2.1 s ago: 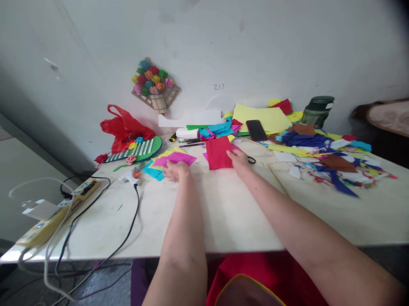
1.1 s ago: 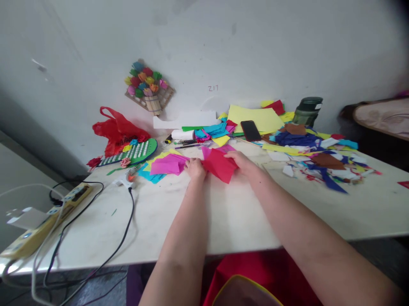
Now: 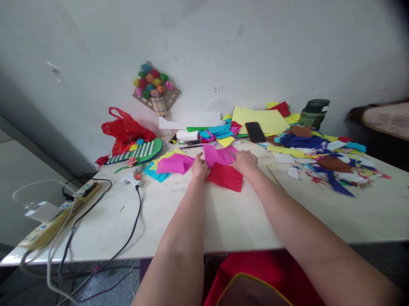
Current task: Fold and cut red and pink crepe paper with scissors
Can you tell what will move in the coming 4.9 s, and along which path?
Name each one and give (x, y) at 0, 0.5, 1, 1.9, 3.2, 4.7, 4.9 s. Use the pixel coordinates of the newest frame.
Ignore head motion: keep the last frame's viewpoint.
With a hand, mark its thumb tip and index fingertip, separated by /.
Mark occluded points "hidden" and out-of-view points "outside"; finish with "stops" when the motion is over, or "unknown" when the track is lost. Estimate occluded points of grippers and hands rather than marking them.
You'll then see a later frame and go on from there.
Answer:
red crepe paper: (225, 177) (225, 177) (225, 177) (225, 177) (221, 161) (214, 163) (208, 165)
long pink crepe paper strip: (219, 156) (220, 156) (217, 156) (218, 155) (200, 162) hidden (226, 156)
right hand: (234, 159)/(235, 156) (236, 158)/(239, 153) (230, 157)/(229, 156) (204, 164)/(203, 165) (226, 149)/(226, 150) (217, 155)/(220, 159) (215, 155)/(214, 159)

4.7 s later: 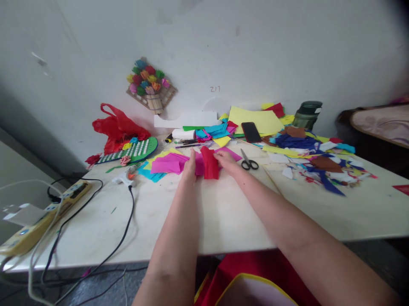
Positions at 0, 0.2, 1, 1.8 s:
red crepe paper: (210, 163) (204, 165) (200, 161) (200, 160)
right hand: (213, 154)/(216, 158) (211, 155)/(211, 158) (227, 159)/(227, 156) (249, 149)/(248, 145)

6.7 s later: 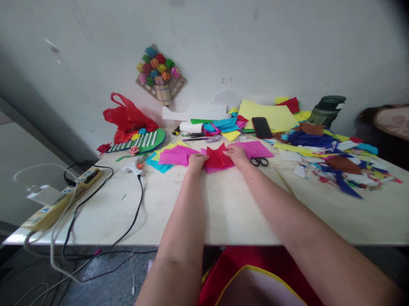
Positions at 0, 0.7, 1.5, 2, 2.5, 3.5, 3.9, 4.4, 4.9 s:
right hand: (223, 152)/(224, 149) (223, 152)/(225, 150) (225, 149)/(226, 148) (225, 151)/(227, 141) (226, 154)/(222, 149) stops

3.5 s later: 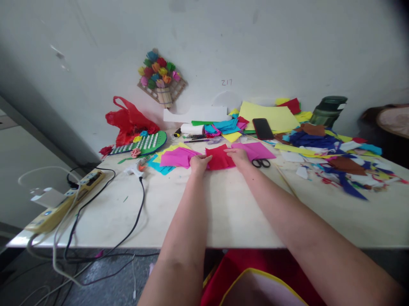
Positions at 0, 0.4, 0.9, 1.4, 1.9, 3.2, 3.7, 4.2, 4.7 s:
left hand: (212, 156)/(208, 157) (211, 157)/(207, 157) (207, 157)/(207, 157) (205, 157)/(206, 158) (205, 158)/(205, 158) (205, 159)/(203, 154) stops
right hand: (228, 154)/(224, 151) (228, 154)/(224, 151) (227, 154)/(224, 151) (226, 156)/(222, 152) (225, 156)/(222, 153) (236, 152)/(232, 147) (215, 158)/(212, 150) (210, 168)/(209, 159) (210, 168)/(211, 158)

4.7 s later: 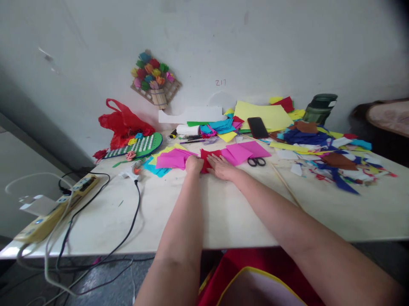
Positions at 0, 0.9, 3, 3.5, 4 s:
right hand: (206, 169)/(207, 158) (205, 168)/(206, 159) (211, 162)/(210, 156) (207, 165)/(208, 158) (205, 166)/(208, 158)

